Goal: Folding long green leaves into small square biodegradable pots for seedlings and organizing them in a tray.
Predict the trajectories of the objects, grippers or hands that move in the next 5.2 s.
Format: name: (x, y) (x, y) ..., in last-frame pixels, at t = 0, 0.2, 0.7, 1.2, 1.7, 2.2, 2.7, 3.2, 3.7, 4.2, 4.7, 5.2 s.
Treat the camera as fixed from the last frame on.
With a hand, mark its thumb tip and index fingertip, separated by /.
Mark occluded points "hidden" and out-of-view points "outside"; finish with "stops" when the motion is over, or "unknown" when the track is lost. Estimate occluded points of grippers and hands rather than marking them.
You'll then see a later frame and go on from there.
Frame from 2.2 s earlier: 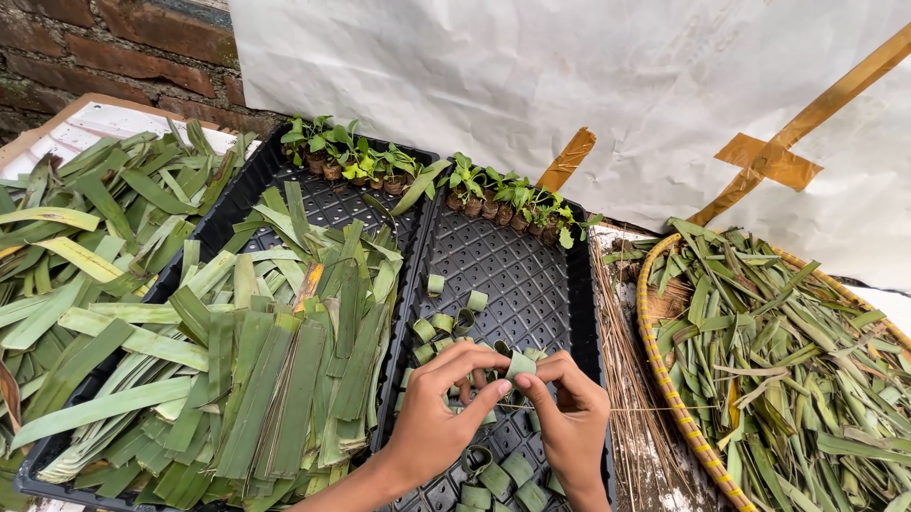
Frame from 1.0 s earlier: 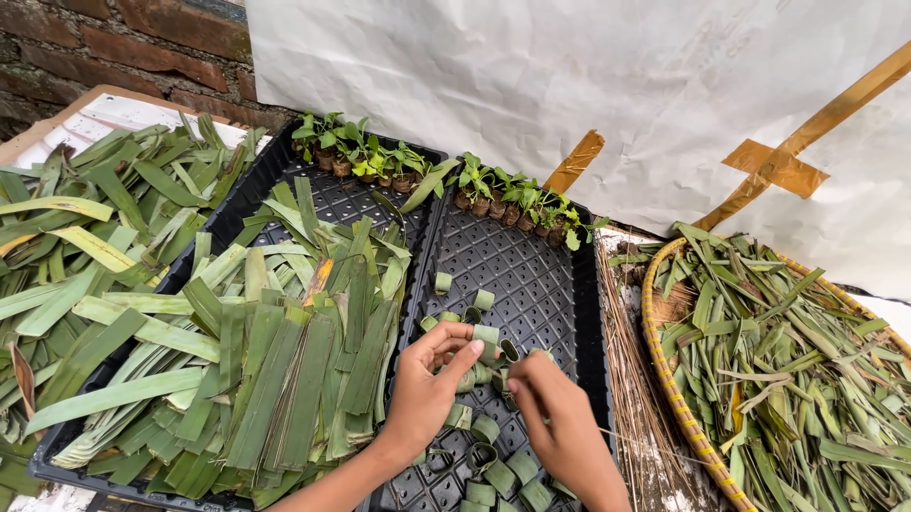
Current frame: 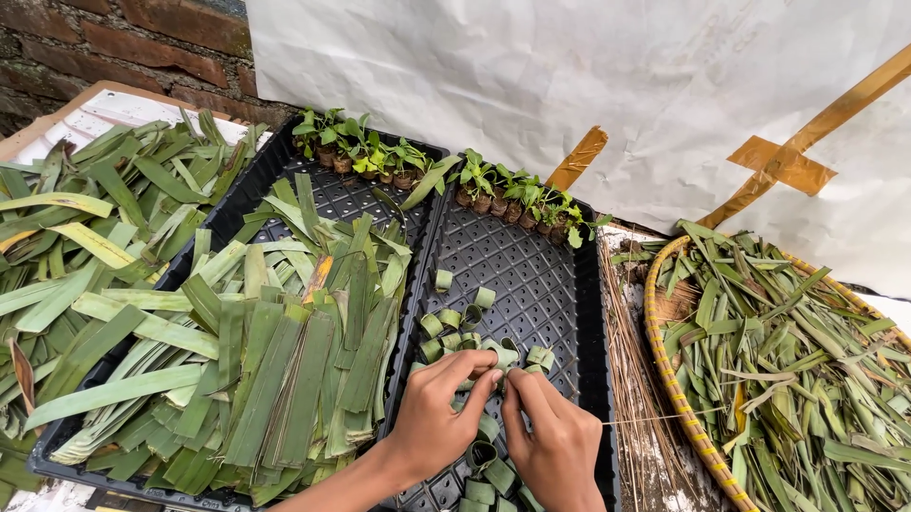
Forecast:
green leaf strip rolled into a ring: (504, 357) (505, 362) (497, 358) (498, 362) (495, 371) (491, 375) (499, 367) (497, 365) (500, 366) (491, 354) (475, 338) (504, 364)
thin wooden stick: (619, 421) (616, 421) (619, 426) (618, 430) (610, 434) (608, 438) (610, 429) (605, 423) (588, 398) (571, 374) (556, 351) (538, 371)
left hand: (495, 373)/(496, 366) (495, 376)/(498, 369) (487, 354)/(499, 357) (488, 357)/(493, 364) (488, 363)/(493, 371) (484, 367)/(488, 378) (486, 367)/(500, 372) (499, 377)/(493, 384) (501, 379)/(509, 375) (491, 362)/(496, 366) (476, 352)/(479, 355) (495, 367)/(504, 373)
right hand: (508, 383)/(506, 380) (509, 383)/(504, 378) (515, 376)/(510, 383) (515, 379)/(515, 389) (509, 381)/(512, 407) (508, 383)/(510, 406) (511, 376)/(508, 388) (510, 378)/(508, 389) (506, 380)/(518, 381) (521, 375)/(514, 369) (556, 362)/(551, 364) (516, 376)/(515, 382)

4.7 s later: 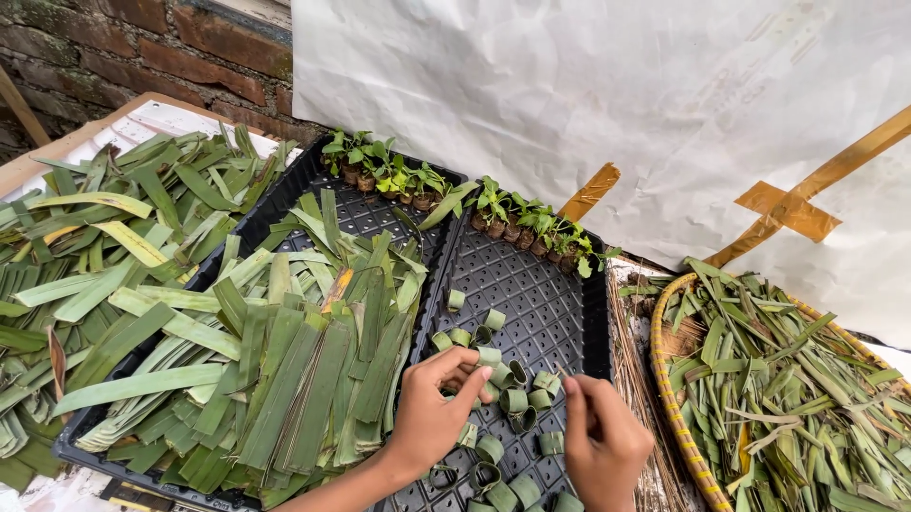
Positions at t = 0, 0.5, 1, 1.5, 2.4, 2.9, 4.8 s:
green leaf strip rolled into a ring: (488, 358) (515, 386) (514, 390) (513, 391) (439, 413) hidden hidden
thin wooden stick: (567, 377) (548, 395) (550, 394) (554, 393) hidden hidden (585, 463)
left hand: (489, 372)/(492, 376) (507, 388)/(514, 395) (508, 391)/(515, 399) (506, 392)/(507, 400) (423, 420)/(437, 418) (291, 457)/(313, 413) outside
right hand: (566, 387)/(561, 389) (526, 399)/(524, 405) (526, 398)/(528, 412) (521, 397)/(527, 412) (478, 401)/(486, 381) (333, 358)/(349, 324) (353, 326)/(363, 345)

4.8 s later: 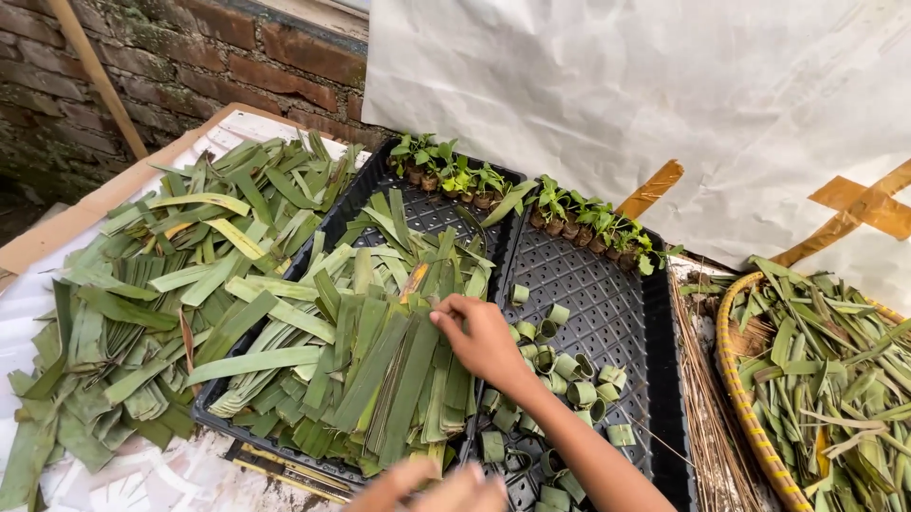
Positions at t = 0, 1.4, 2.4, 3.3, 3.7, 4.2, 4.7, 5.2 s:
green leaf strip: (410, 384) (599, 392) (583, 385) (608, 383) (609, 387) (598, 388) (580, 368) (562, 354)
thin wooden stick: (652, 437) (652, 437) (652, 437) hidden hidden hidden hidden (704, 444)
left hand: outside/(514, 497) (595, 389)/(599, 401) (571, 378)/(590, 373) (602, 403)/(601, 385) (597, 400)/(602, 386) (597, 399)/(594, 397) (575, 373)/(572, 373) (559, 359)/(555, 359)
right hand: (433, 313)/(443, 331) (627, 391)/(625, 367) (588, 405)/(598, 399) (606, 394)/(606, 401) (607, 394)/(608, 408) (598, 394)/(600, 413) (592, 392)/(589, 396) (598, 398)/(588, 388)

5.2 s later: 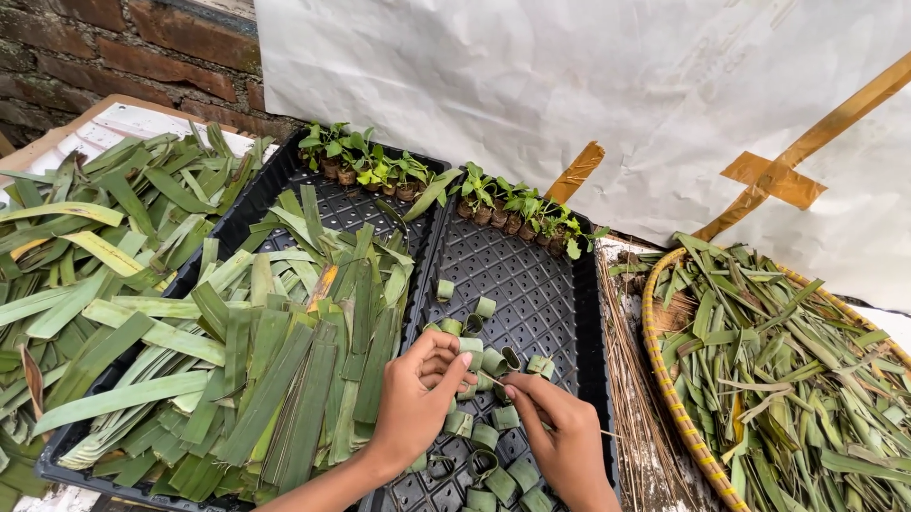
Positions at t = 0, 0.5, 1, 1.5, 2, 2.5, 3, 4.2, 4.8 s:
green leaf strip: (470, 353) (474, 358) (486, 365) (491, 362) (493, 363) (487, 368) (483, 379) (482, 383) (489, 377)
thin wooden stick: (609, 434) (607, 426) (602, 438) (611, 440) (608, 439) (597, 456) stops
left hand: (469, 358)/(465, 358) (474, 366)/(472, 363) (483, 374)/(479, 374) (489, 387)/(489, 376) (487, 385)/(489, 379) (479, 367)/(489, 368) (476, 369)/(482, 375) (479, 372)/(485, 383) (488, 388)/(493, 391)
right hand: (511, 394)/(502, 385) (504, 393)/(503, 393) (503, 387)/(497, 387) (505, 390)/(504, 390) (504, 393)/(502, 394) (506, 389)/(500, 400) (499, 393)/(493, 405) (501, 393)/(502, 409) (503, 394)/(502, 410)

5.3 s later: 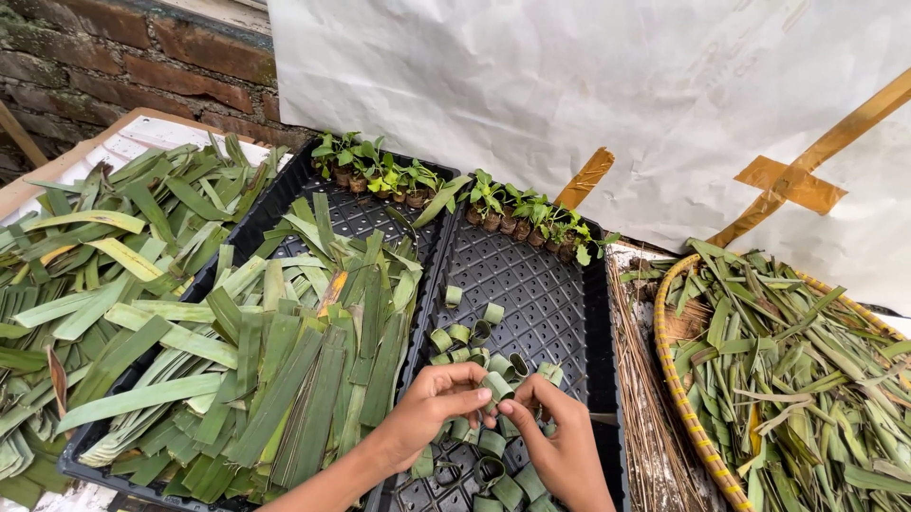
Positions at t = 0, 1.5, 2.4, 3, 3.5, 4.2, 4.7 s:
green leaf strip: (495, 388) (476, 370) hidden hidden hidden hidden hidden
green leaf strip: (320, 408) (320, 408) (320, 408) (320, 408) (317, 416) (382, 400) (509, 393)
left hand: (494, 392)/(494, 403) (470, 382)/(485, 381) (328, 408)/(335, 385) (303, 445)/(322, 416) (309, 438)/(322, 416) (389, 419)/(375, 426) (512, 395)/(512, 387)
right hand: (502, 399)/(517, 419) (499, 406)/(501, 400) (408, 407)/(417, 390) (332, 382)/(342, 355) (339, 376)/(336, 367) (419, 362)/(416, 356) (531, 400)/(526, 385)

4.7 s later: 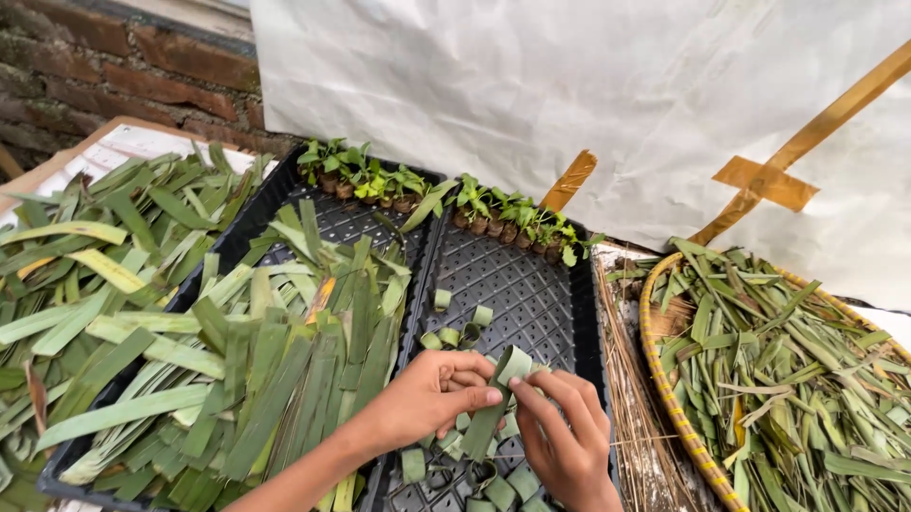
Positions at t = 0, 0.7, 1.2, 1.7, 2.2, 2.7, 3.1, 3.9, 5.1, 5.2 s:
green leaf strip: (498, 390) (496, 388) (499, 370) (496, 371) (528, 367) (532, 370) (511, 362) (484, 342) (490, 355) (490, 358)
thin wooden stick: (633, 441) (633, 441) (633, 441) (633, 441) (633, 441) (633, 441) (633, 441) (617, 467) stops
left hand: (501, 393)/(501, 385) (504, 373)/(512, 385) (504, 368)/(511, 359) (501, 375)/(510, 356) (504, 371)/(513, 350) (528, 395)/(527, 372) (506, 374)/(509, 368) (485, 355)/(486, 352) (485, 372)/(484, 366) (483, 373)/(483, 368)
right hand: (520, 397)/(514, 382) (519, 385)/(519, 362) (490, 408)/(494, 381) (495, 395)/(513, 382) (527, 376)/(530, 388) (532, 380)/(535, 392) (533, 378)/(527, 381) (494, 428)/(495, 420) (503, 379)/(500, 392) (501, 380)/(502, 403)

